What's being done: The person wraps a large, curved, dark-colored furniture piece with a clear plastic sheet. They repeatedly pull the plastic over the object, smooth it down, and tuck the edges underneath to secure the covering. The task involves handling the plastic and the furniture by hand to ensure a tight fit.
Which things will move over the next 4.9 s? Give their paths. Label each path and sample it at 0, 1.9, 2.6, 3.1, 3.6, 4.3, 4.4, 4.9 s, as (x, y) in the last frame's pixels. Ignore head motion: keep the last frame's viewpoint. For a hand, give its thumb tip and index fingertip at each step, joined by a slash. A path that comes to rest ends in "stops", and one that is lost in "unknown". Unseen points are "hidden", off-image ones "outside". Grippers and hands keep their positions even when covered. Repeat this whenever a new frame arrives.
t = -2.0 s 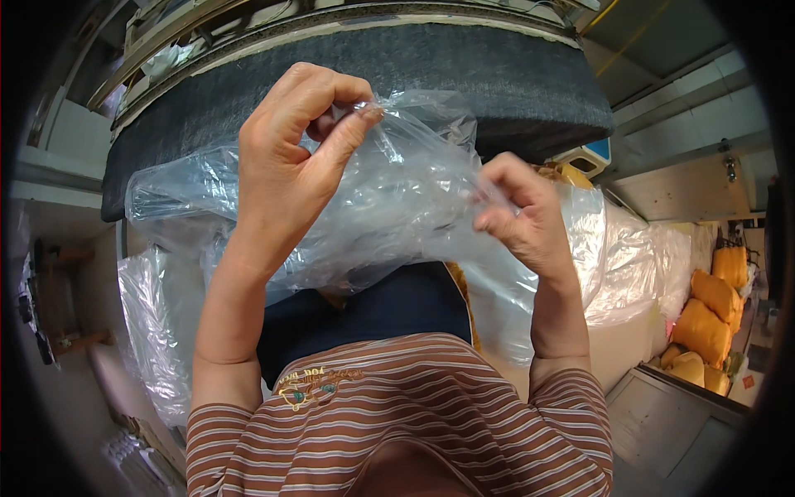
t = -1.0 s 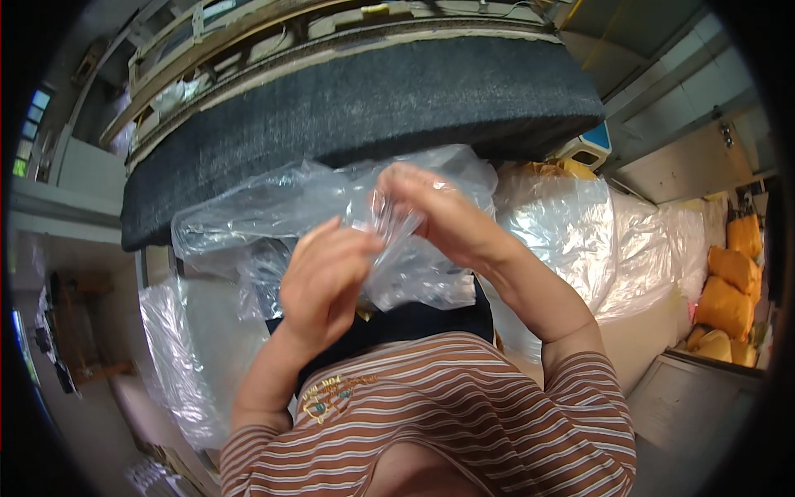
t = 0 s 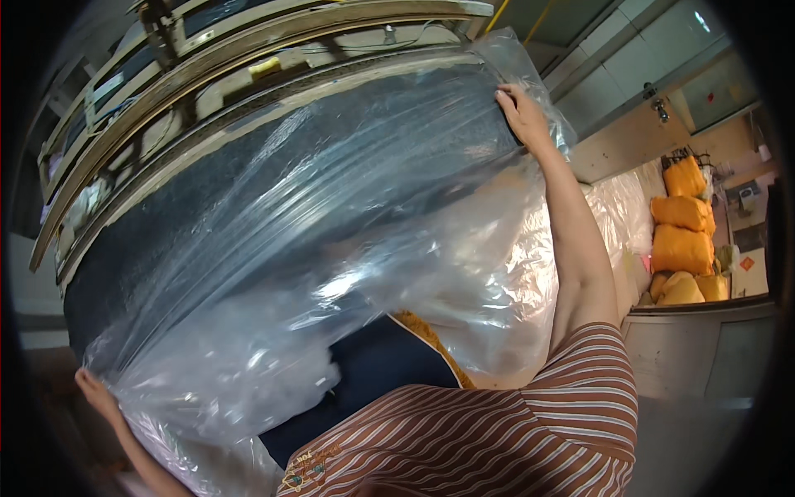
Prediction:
clear plastic cover: (329, 242) (258, 240) (310, 288) (313, 301) (304, 272) (296, 268) (290, 271) (293, 293)
left hand: (85, 370)/(81, 367) (63, 297)/(64, 292) (68, 281)/(68, 280) (69, 298)/(70, 297) (63, 305)/(65, 305) (64, 318)/(65, 316) (63, 332)/(63, 330) (83, 429)/(80, 422)
right hand: (497, 98)/(503, 88) (361, 330)/(365, 307) (493, 277)/(477, 267) (571, 240)/(567, 221) (469, 281)/(478, 253) (430, 98)/(433, 99) (409, 100)/(418, 102) (387, 114)/(397, 107)

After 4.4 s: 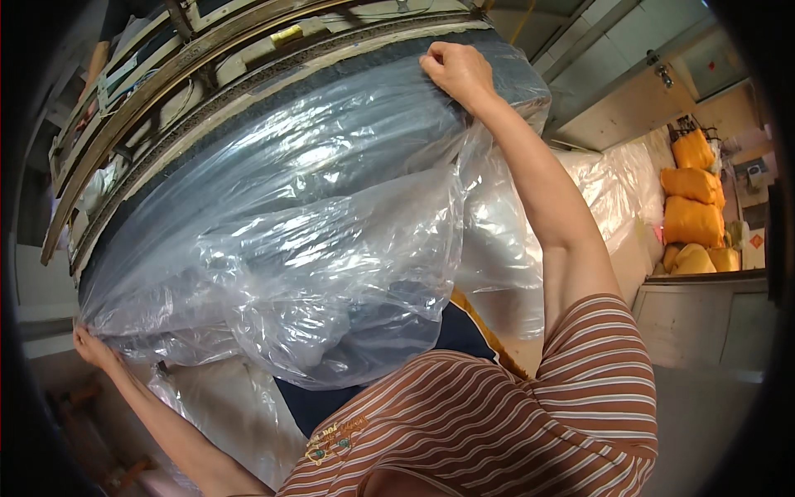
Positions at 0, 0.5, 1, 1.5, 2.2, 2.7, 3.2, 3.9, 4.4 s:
clear plastic cover: (317, 230) (321, 251) (272, 245) (260, 229) (248, 245) (308, 234) (341, 236) (361, 199) (330, 199)
left hand: (77, 329)/(77, 327) (101, 429)/(98, 423) (68, 323)/(70, 320) (81, 243)/(82, 244) (70, 264)/(80, 260) (59, 364)/(58, 370) (211, 181)/(206, 181) (160, 243)/(157, 250) (134, 269)/(133, 267)
right hand: (426, 59)/(434, 61) (406, 73)/(414, 67) outside (442, 13)/(450, 18) (467, 3)/(468, 10) (461, 99)/(461, 76) (456, 230)/(439, 231) (526, 65)/(525, 63) (463, 87)/(461, 62)

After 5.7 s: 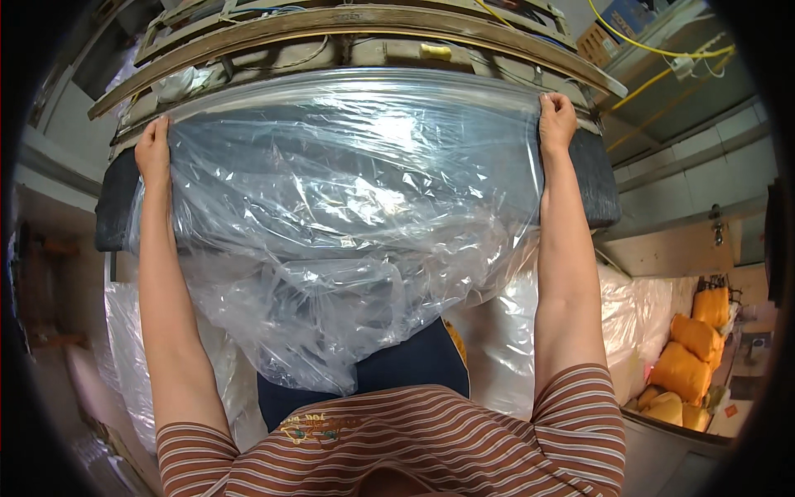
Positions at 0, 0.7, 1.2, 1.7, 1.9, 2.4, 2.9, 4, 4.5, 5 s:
clear plastic cover: (348, 224) (340, 220) (328, 231) (377, 268) (382, 286) (394, 304) (312, 294) hidden hidden hidden
left hand: (162, 118)/(167, 119) (158, 112)/(162, 122) (129, 183)/(129, 178) (270, 251)/(251, 227) (283, 246)/(271, 222) (310, 267)/(302, 251) (190, 321)/(199, 312) (241, 342)/(229, 330) (279, 470)/(276, 473) (204, 370)/(204, 369)
right hand: (544, 95)/(546, 99) (565, 93)/(567, 103) (580, 123)/(572, 122) (591, 149)/(593, 150) (597, 152)/(599, 152) (595, 155)/(603, 156) (577, 151)/(583, 148) (566, 155)/(566, 148) (266, 476)/(256, 471) outside

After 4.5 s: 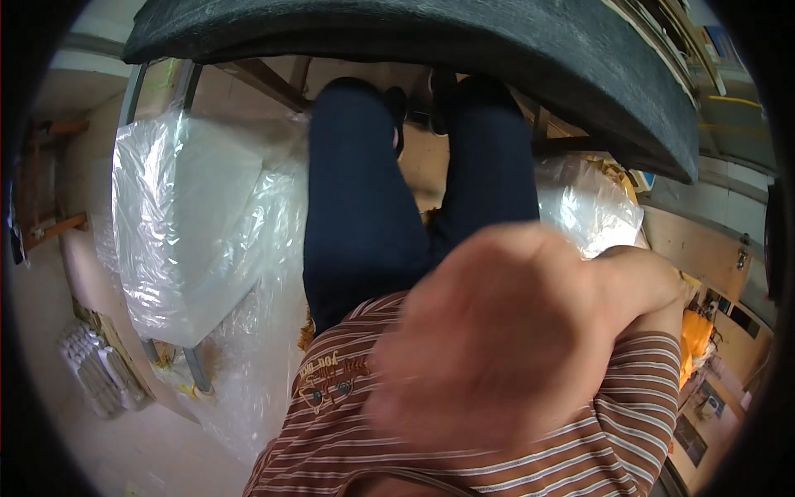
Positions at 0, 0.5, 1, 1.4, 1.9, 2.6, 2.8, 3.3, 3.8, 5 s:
large clear plastic sheet: hidden hidden (556, 229) (549, 219) (562, 230) (629, 175) (583, 92) (488, 110) (436, 88) (413, 71)
left hand: (287, 356)/(282, 359) (232, 224)/(230, 224) outside outside outside (640, 141)/(628, 114) unknown
right hand: (451, 370)/(441, 363) (547, 401)/(557, 396) (590, 200)/(585, 199) (582, 208)/(580, 223) (610, 270)/(608, 267) unknown

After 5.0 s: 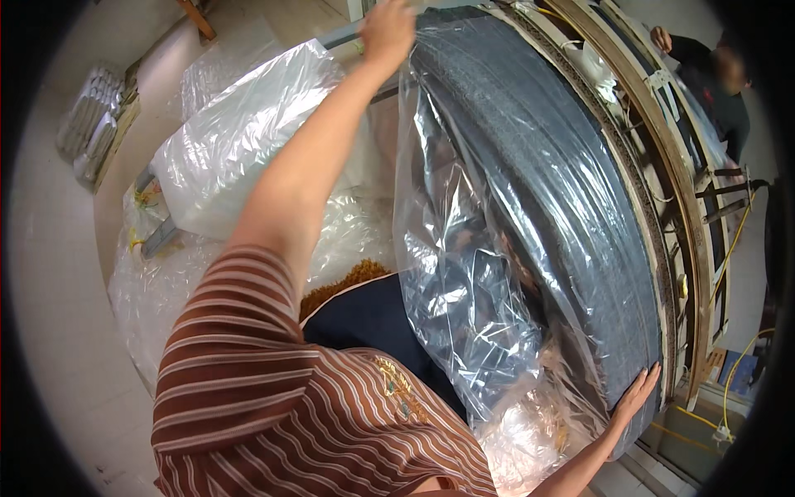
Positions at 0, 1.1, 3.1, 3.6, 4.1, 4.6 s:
large clear plastic sheet: (509, 248) (543, 241) (543, 241) (543, 241) (543, 241) (500, 256)
clear plastic sheet: (248, 137) (236, 171) (530, 408) (504, 323) (499, 297) (491, 283)
left hand: (411, 16)/(399, 12) (392, 321)/(395, 312) (511, 206)/(519, 203) (437, 77)/(432, 78) (466, 69)/(464, 60) (500, 62)/(492, 70)
right hand: (646, 371)/(658, 361) (375, 195)/(386, 164) (607, 446)/(603, 443) (630, 414)/(623, 431) (625, 409)/(620, 425) (626, 409)/(622, 425)

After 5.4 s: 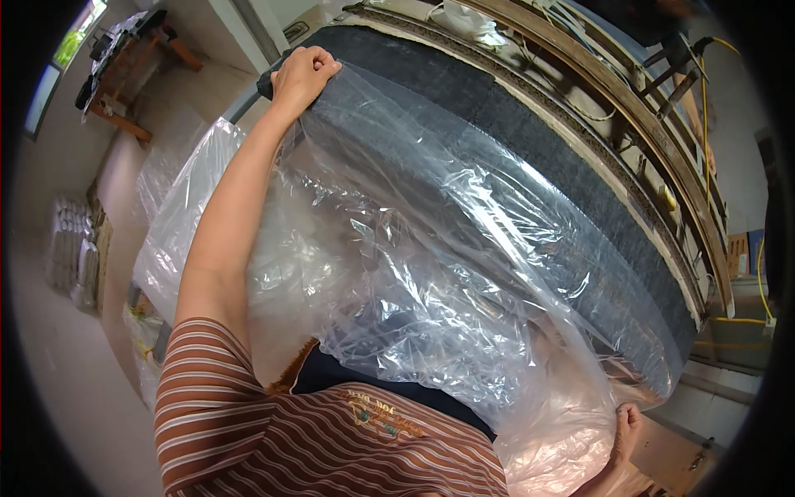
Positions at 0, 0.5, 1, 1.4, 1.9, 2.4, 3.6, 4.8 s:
large clear plastic sheet: (460, 242) (530, 272) (498, 254) (493, 235) (497, 228) (507, 266) (497, 261) (536, 265)
clear plastic sheet: (429, 292) (490, 336) (414, 290) (415, 288) (475, 337) (506, 341) (499, 282) (529, 276)
left hand: (336, 64)/(326, 65) (320, 49)/(316, 47) (287, 31)/(276, 30) (290, 29)/(279, 26) (286, 26)/(279, 26) (283, 32)/(272, 34) (329, 17)/(325, 18) (339, 8)/(335, 12)
right hand: (619, 411)/(618, 416) (601, 425)/(596, 430) (595, 432)/(597, 414) (571, 426)/(576, 420) (584, 429)/(578, 429) (652, 400)/(649, 399) (700, 321)/(701, 318) (709, 310)/(696, 310)

